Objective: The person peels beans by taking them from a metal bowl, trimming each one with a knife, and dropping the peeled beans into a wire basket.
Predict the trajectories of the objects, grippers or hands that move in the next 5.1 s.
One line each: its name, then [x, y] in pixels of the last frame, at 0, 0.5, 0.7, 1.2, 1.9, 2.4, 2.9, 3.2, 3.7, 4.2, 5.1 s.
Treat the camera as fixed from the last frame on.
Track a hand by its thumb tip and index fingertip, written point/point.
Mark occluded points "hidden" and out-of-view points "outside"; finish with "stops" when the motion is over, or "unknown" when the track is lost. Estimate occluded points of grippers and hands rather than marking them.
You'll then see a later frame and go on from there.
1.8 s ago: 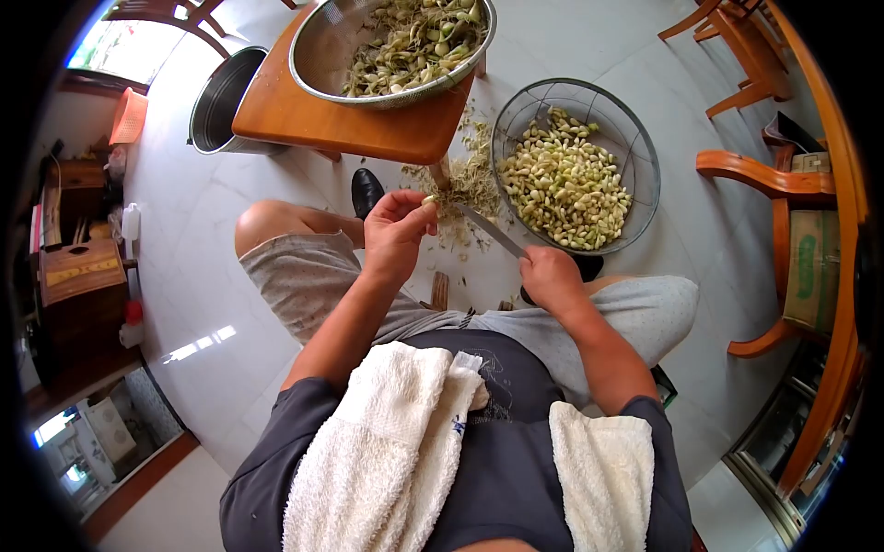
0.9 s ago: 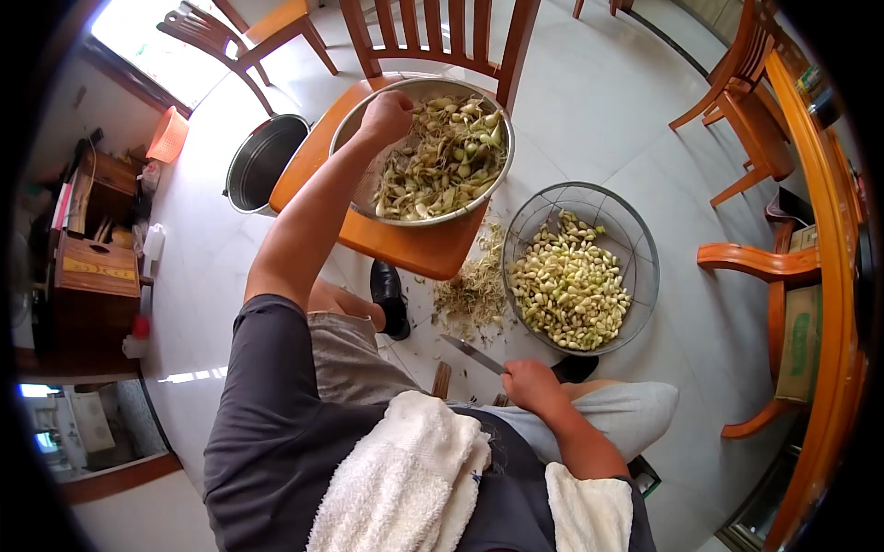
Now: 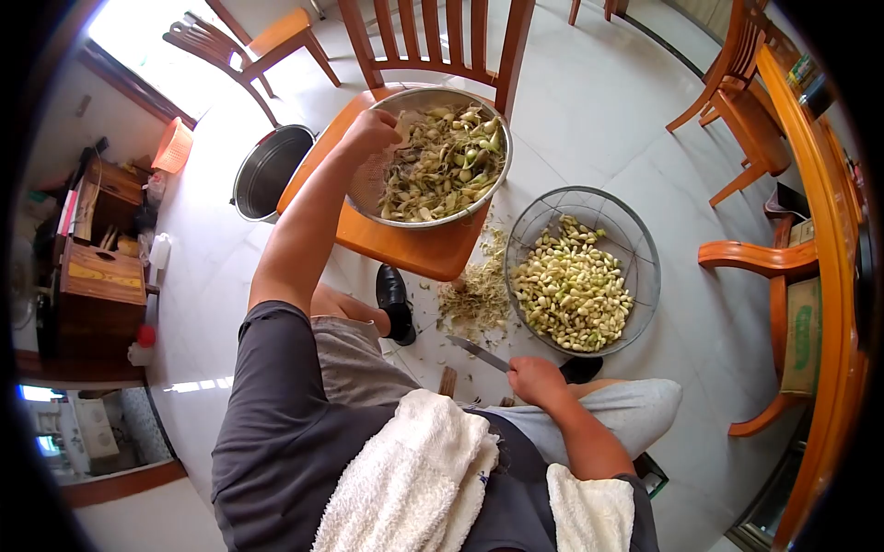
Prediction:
steel kitchen knife: [489, 359] [499, 333] [491, 322] [469, 343] [498, 339] [489, 331] [474, 334] [469, 342] [470, 344] [494, 339] [484, 360]
small pale bean: [398, 130] [396, 252] [424, 302] [436, 331] [423, 331] [438, 318] [448, 317] [446, 319] [444, 324] [442, 329] hidden
left hand: [399, 138]/[398, 127] [383, 253]/[404, 242] [417, 307]/[426, 301] [442, 330]/[445, 331] [418, 333]/[426, 325] [429, 319]/[439, 307] [436, 319]/[440, 315] [444, 324]/[442, 323] [444, 326]/[442, 325] [435, 331]/[436, 325] [407, 154]/[413, 148]
right hand: [510, 374]/[514, 374] [519, 363]/[521, 359] [519, 356]/[518, 345] [504, 363]/[498, 347] [519, 360]/[522, 360] [508, 357]/[509, 353] [504, 362]/[503, 348] [505, 364]/[499, 347] [505, 368]/[498, 349] [513, 360]/[516, 366] [507, 375]/[510, 375]

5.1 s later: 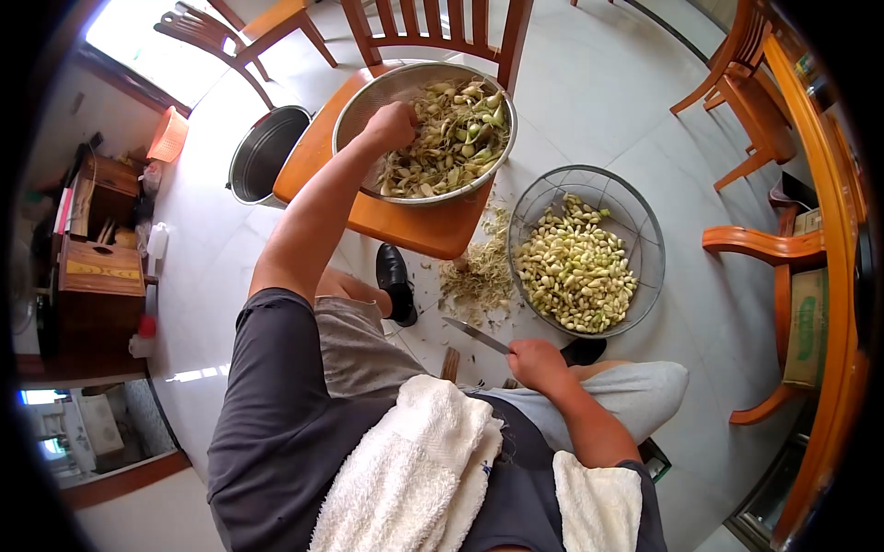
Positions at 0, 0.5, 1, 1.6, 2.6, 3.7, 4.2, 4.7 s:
steel kitchen knife: [488, 341] [489, 339] [494, 299] [486, 306] [501, 303] [475, 323] [476, 324] [502, 318]
small pale bean: hidden [395, 131] [404, 245] [456, 294] [438, 290] hidden hidden [448, 297]
left hand: [407, 130]/[413, 124] [396, 114]/[396, 115] [393, 248]/[397, 244] [453, 286]/[450, 284] [440, 291]/[447, 279] [449, 308]/[446, 299] [450, 308]/[445, 303] [447, 298]/[452, 301]
right hand: [512, 357]/[514, 357] [510, 355]/[514, 356] [515, 337]/[514, 327] [519, 340]/[516, 320] [520, 336]/[521, 331] [517, 344]/[509, 327] [516, 346]/[508, 329] [524, 341]/[526, 345]

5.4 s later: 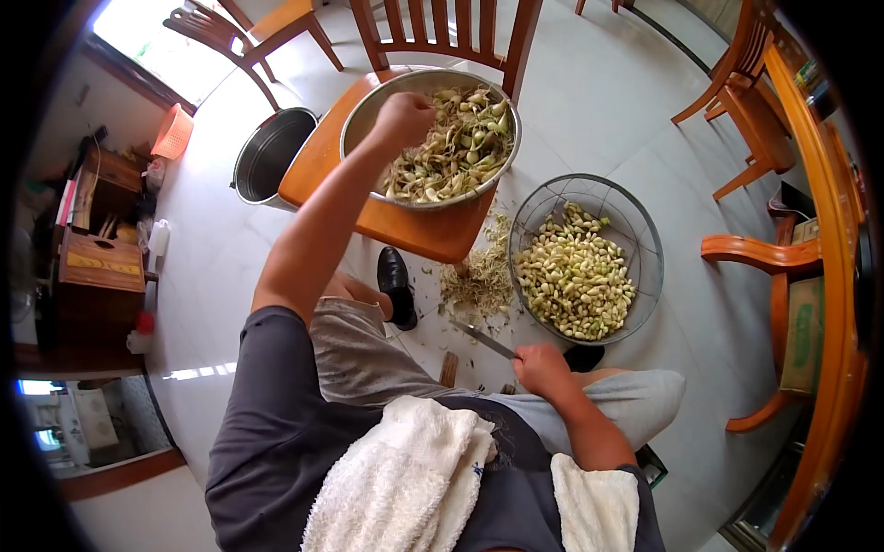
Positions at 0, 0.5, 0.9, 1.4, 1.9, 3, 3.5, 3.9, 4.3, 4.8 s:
steel kitchen knife: [493, 345] [487, 345] [496, 334] [477, 314] [481, 325] [483, 327] [497, 319] [500, 313] [487, 320] [499, 331]
small pale bean: hidden hidden [388, 92] [432, 281] hidden hidden [436, 301] [433, 293] [445, 299] [440, 297]
left hand: [435, 111]/[432, 117] [421, 107]/[412, 112] [392, 96]/[393, 99] [425, 284]/[429, 281] [445, 305]/[443, 303] [442, 311]/[443, 308] [433, 301]/[439, 293] [431, 295]/[429, 287] [444, 301]/[440, 294] [438, 299]/[436, 291]
right hand: [515, 361]/[519, 363] [512, 360]/[514, 362] [518, 350]/[521, 352] [513, 347]/[511, 332] [516, 349]/[514, 333] [514, 352]/[512, 338] [519, 347]/[521, 348] [520, 346]/[519, 336] [511, 349]/[510, 340] [521, 354]/[523, 354]

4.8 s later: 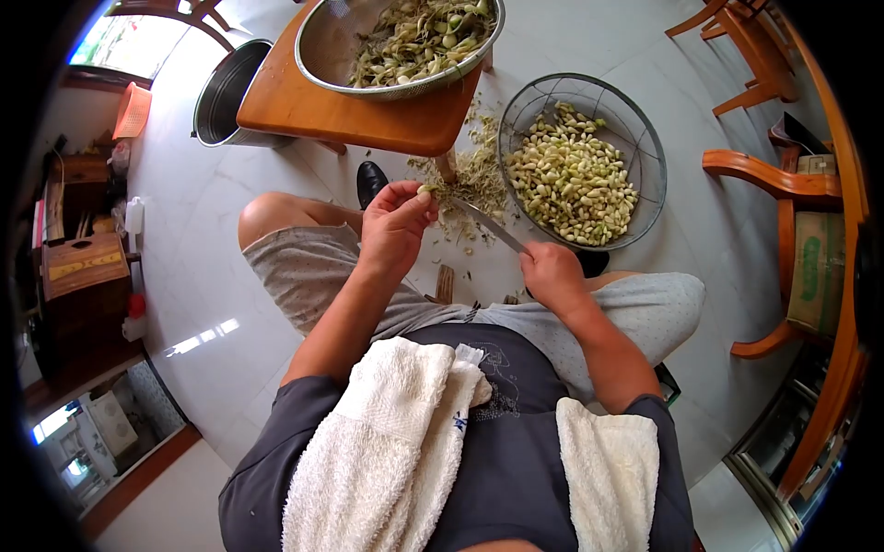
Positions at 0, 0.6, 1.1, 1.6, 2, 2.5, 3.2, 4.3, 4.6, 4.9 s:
steel kitchen knife: [497, 232] [492, 249] [487, 242] [491, 242] [493, 202] [483, 208] [503, 224] [474, 215] [472, 219] [505, 229]
small pale bean: hidden hidden hidden [348, 6] [372, 110] [444, 193] [431, 197] [438, 201] stops
left hand: [421, 196]/[418, 186] [544, 132]/[547, 112] [390, 14]/[377, 21] [352, 14]/[343, 13] [354, 115]/[373, 105] [436, 189]/[445, 185] [425, 197]/[433, 197] [437, 198]/[436, 196] [437, 200]/[435, 196] [429, 207]/[429, 199]
right hand: [525, 256]/[527, 256] [521, 268]/[525, 272] [517, 260]/[521, 266] [520, 260]/[523, 265] [524, 240]/[523, 233] [528, 242]/[522, 222] [531, 250]/[533, 254] [516, 248]/[511, 228] [515, 250]/[510, 230] [527, 251]/[530, 256]

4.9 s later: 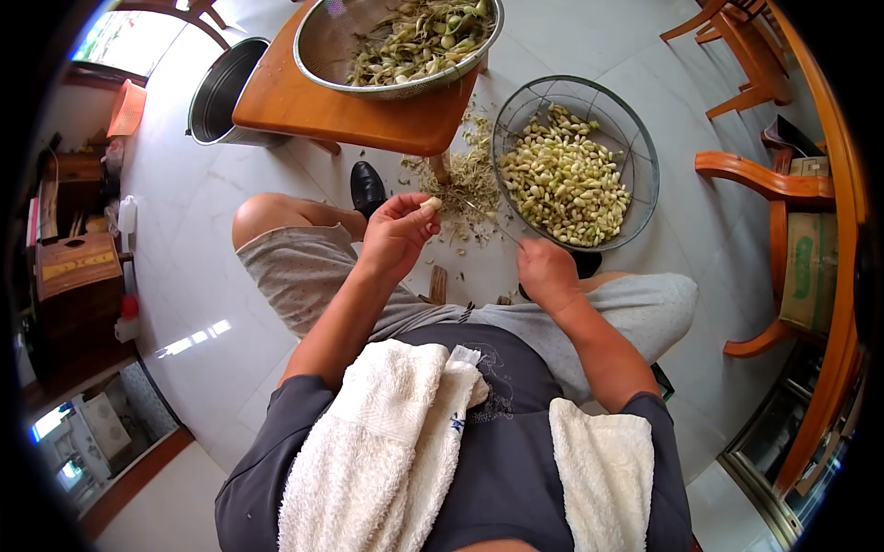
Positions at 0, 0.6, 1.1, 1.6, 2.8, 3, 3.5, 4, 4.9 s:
steel kitchen knife: [500, 229] [490, 250] [482, 247] [483, 247] [481, 210] [466, 227] [467, 224] [496, 224] [469, 215]
small pale bean: hidden hidden hidden hidden [406, 176] [409, 182] [416, 197] [422, 211] [427, 202]
left hand: [426, 206]/[425, 199] [569, 160]/[565, 135] outside outside [406, 183]/[401, 170] [427, 215]/[426, 190] [441, 210]/[430, 202] [425, 214]/[414, 209] [428, 201]/[425, 196]
right hand: [522, 251]/[525, 256] [515, 268]/[519, 270] [513, 264]/[515, 268] [511, 263]/[512, 266] [526, 245]/[519, 221] [518, 253]/[513, 227] [514, 249]/[509, 226] [523, 245]/[523, 242] [508, 244]/[504, 231]

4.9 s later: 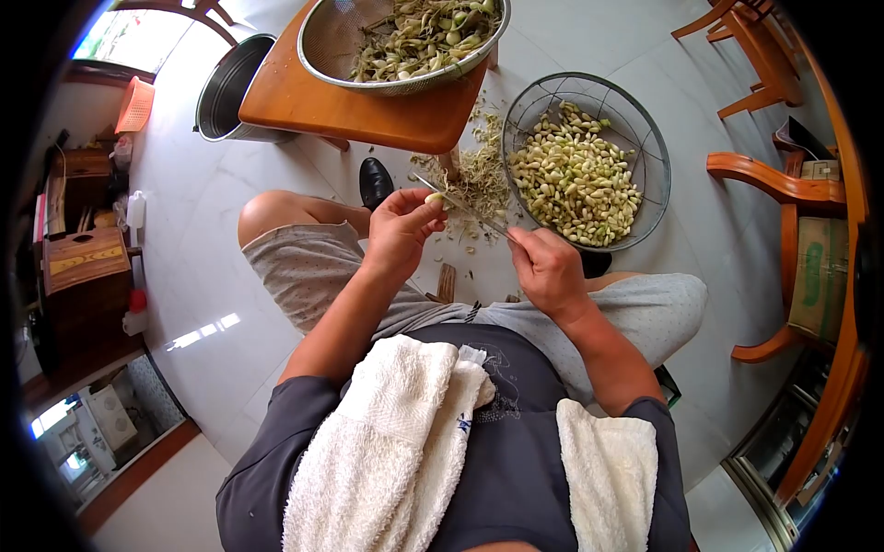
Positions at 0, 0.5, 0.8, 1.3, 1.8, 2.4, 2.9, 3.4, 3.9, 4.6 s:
steel kitchen knife: [477, 214] [504, 233] [502, 205] [476, 220] [481, 208] [515, 215] [509, 239] [498, 239] [494, 232] [500, 183]
small pale bean: [434, 200] [428, 200] [432, 193] [433, 194] [434, 196] [442, 200] [502, 178] hidden hidden hidden
left hand: [434, 199]/[431, 194] [425, 210]/[422, 194] [428, 203]/[424, 187] [455, 203]/[446, 194] [437, 203]/[429, 199] [430, 201]/[436, 202] [486, 175]/[498, 178] outside outside [395, 122]/[399, 115]
right hand: [515, 244]/[512, 231] [526, 251]/[531, 255] [524, 237]/[529, 238] [523, 248]/[517, 224] [523, 244]/[516, 222] [534, 238]/[531, 226] [523, 252]/[525, 255] [521, 258]/[524, 260] [519, 252]/[520, 254] [538, 230]/[534, 213]

